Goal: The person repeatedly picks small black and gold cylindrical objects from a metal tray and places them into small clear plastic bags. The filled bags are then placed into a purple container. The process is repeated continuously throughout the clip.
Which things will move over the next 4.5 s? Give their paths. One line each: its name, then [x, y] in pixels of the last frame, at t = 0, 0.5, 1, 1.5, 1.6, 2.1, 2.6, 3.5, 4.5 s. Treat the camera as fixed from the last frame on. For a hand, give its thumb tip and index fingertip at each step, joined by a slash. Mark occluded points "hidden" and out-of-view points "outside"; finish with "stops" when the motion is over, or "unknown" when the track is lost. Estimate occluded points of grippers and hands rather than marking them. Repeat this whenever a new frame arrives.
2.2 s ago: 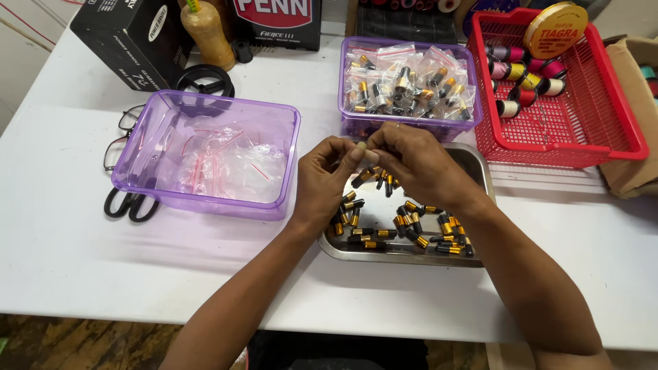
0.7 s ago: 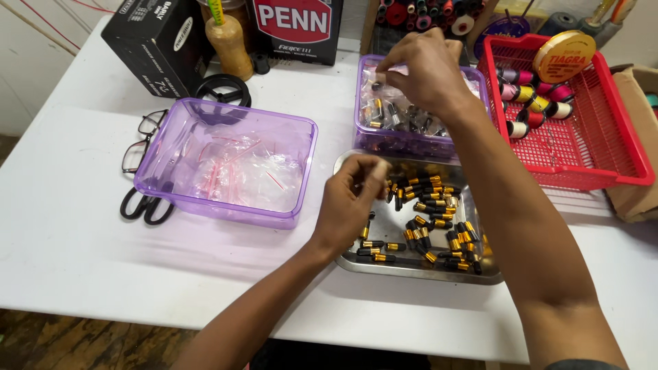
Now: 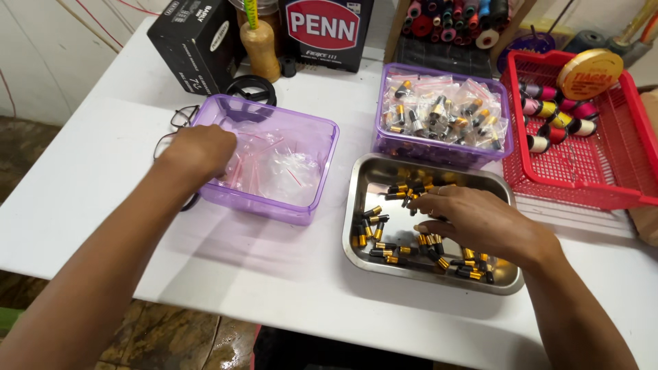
small clear zip bag: hidden hidden hidden hidden hidden hidden [283, 134] [408, 185] [398, 180]
small clear zip bag: hidden [230, 150] [218, 127] [250, 155] stops
left hand: [210, 165]/[218, 158] [213, 154]/[212, 151] [212, 128]/[210, 123] [244, 149]/[263, 117] [211, 130]/[232, 108] [203, 141]/[215, 155] [282, 137]/[274, 124] [403, 174]/[394, 164] [413, 193]/[405, 156]
right hand: [425, 231]/[414, 207] [434, 231]/[422, 208] [436, 229]/[423, 207] [439, 231]/[425, 210] [439, 234]/[424, 211] [431, 238]/[419, 214] [432, 215]/[426, 200] [417, 200]/[412, 180] [417, 192]/[419, 181]

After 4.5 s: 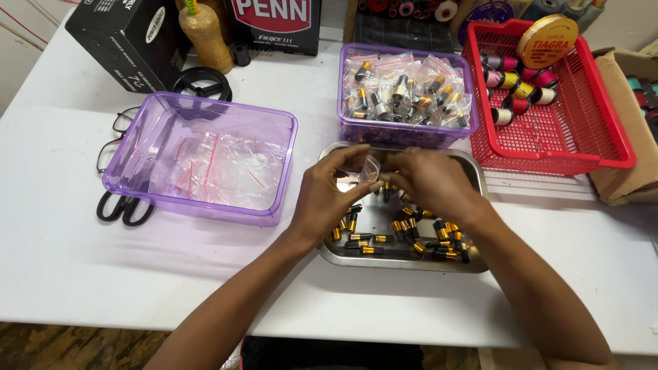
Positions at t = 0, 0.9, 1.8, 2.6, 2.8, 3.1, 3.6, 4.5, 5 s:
small clear zip bag: [364, 172] [367, 179] [383, 174] [379, 181] [382, 175] [382, 179] [375, 183] [376, 185] [379, 187]
black and gold cylinder: hidden [389, 179] [386, 183] [381, 183] [382, 186] [389, 193] [370, 189] stops
left hand: [381, 184]/[369, 145] [378, 192]/[375, 161] [390, 197]/[380, 155] [390, 204]/[388, 189] [389, 187]/[389, 178] [389, 181]/[388, 163] [373, 169]/[371, 171] [376, 171]/[374, 173] [379, 175]/[377, 173]
right hand: [386, 180]/[387, 168] [385, 191]/[386, 178] [396, 179]/[395, 173] [401, 172]/[395, 165] [398, 173]/[390, 161] [394, 170]/[398, 174] [384, 174]/[382, 177] stops

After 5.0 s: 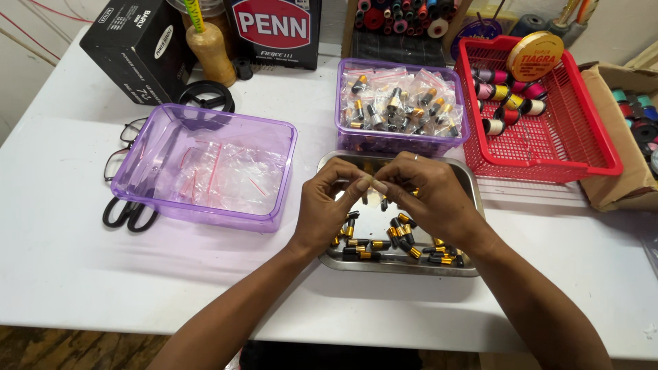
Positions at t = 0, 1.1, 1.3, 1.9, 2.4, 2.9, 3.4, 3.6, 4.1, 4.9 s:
small clear zip bag: [372, 191] [372, 192] [370, 193] [372, 197] [373, 191] [452, 73] [440, 81] stops
black and gold cylinder: [365, 196] [365, 198] [364, 200] [365, 203] [370, 200] [445, 78] [440, 81] stops
left hand: [372, 180]/[370, 178] [373, 179]/[370, 180] [372, 178]/[367, 180] [375, 184]/[368, 185] [372, 183]/[361, 164] [375, 185]/[378, 186] [225, 161]/[222, 156] [184, 188]/[167, 200] [169, 197]/[175, 184] [156, 160]/[174, 128]
right hand: [378, 184]/[375, 182] [380, 185]/[375, 180] [380, 186]/[374, 182] [379, 188]/[375, 187] [390, 182]/[386, 167] [465, 65]/[466, 59] [470, 62]/[471, 59] [440, 131]/[436, 124] [409, 205]/[395, 186] [409, 221]/[396, 202]

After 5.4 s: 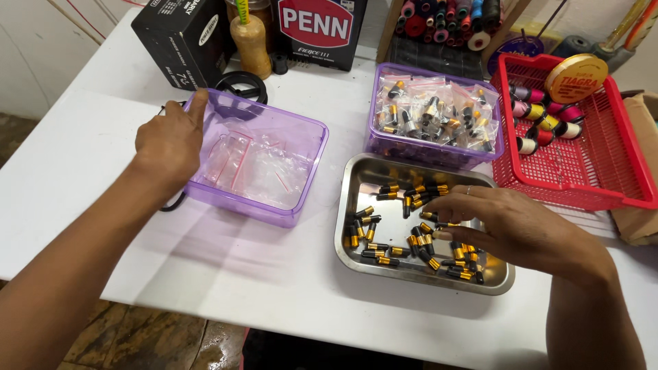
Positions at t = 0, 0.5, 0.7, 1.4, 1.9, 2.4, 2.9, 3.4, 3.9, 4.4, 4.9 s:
small clear zip bag: hidden [181, 115] [245, 90] [427, 172] [407, 174] [414, 179] [404, 172] [412, 182] [409, 186] [411, 185] [417, 183]
black and gold cylinder: hidden hidden hidden hidden hidden hidden hidden hidden [443, 166] [422, 187] [420, 191]
left hand: [183, 151]/[199, 92] [157, 111]/[169, 114] [229, 85]/[229, 85] [422, 164]/[419, 161] [398, 161]/[401, 168] [405, 167]/[416, 147] [414, 181]/[407, 157] [422, 197]/[415, 164] [420, 199]/[413, 168] [424, 200]/[413, 167] [426, 199]/[420, 175]
right hand: [445, 236]/[428, 214] [447, 235]/[430, 213] [442, 228]/[432, 203] [434, 188]/[442, 150] [418, 188]/[417, 169] [421, 186]/[426, 184] [428, 166]/[426, 159] [415, 216]/[418, 201] [439, 175]/[445, 161] [425, 182]/[424, 179] [436, 180]/[430, 181]

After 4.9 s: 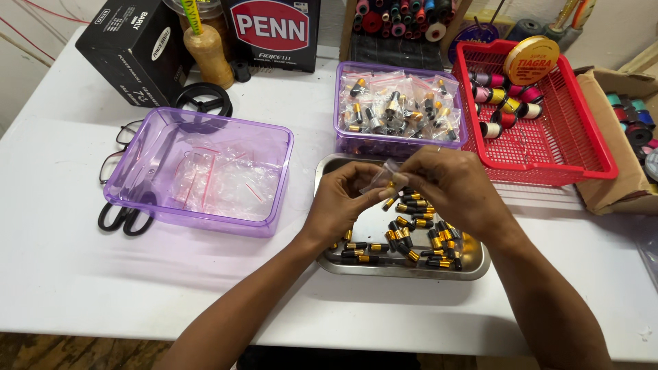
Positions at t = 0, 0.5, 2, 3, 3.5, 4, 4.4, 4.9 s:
small clear zip bag: [385, 179] [376, 172] [375, 184] [383, 192] [434, 129] [428, 134] stops
black and gold cylinder: [389, 186] [379, 180] [373, 193] [383, 198] [427, 133] stops
left hand: [395, 194]/[387, 170] [387, 185]/[376, 165] [371, 166]/[368, 174] [380, 175]/[377, 178] [371, 172]/[376, 173] [331, 204]/[334, 198] [160, 185]/[173, 190] [185, 208]/[168, 203]
right hand: [402, 174]/[396, 176] [392, 171]/[393, 168] [376, 176]/[375, 178] [391, 185]/[387, 182] [440, 129]/[448, 126] [454, 119]/[457, 107] [404, 216]/[388, 195] [405, 239]/[384, 211]

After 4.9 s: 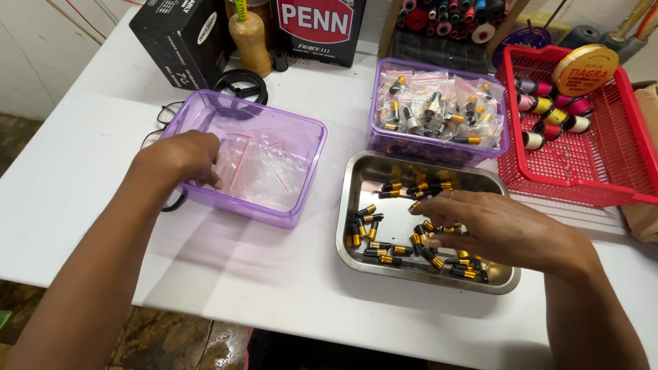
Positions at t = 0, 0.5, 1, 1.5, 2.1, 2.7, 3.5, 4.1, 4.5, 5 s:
small clear zip bag: hidden [198, 127] [222, 105] [245, 133] [401, 169] [418, 177] [414, 190] stops
left hand: [215, 189]/[201, 183] [182, 159]/[166, 147] [206, 124]/[206, 127] [238, 125]/[229, 144] [395, 183]/[394, 176] [415, 163]/[408, 169] [425, 199]/[425, 182] [422, 198]/[417, 175] [423, 205]/[417, 175] [422, 205]/[418, 173]
right hand: [434, 243]/[414, 212] [441, 241]/[419, 212] [440, 244]/[419, 214] [437, 241]/[417, 212] [429, 202]/[428, 184] [434, 192]/[442, 170] [429, 192]/[429, 188] [448, 212]/[446, 213] [426, 219]/[433, 218] [425, 183]/[426, 171]

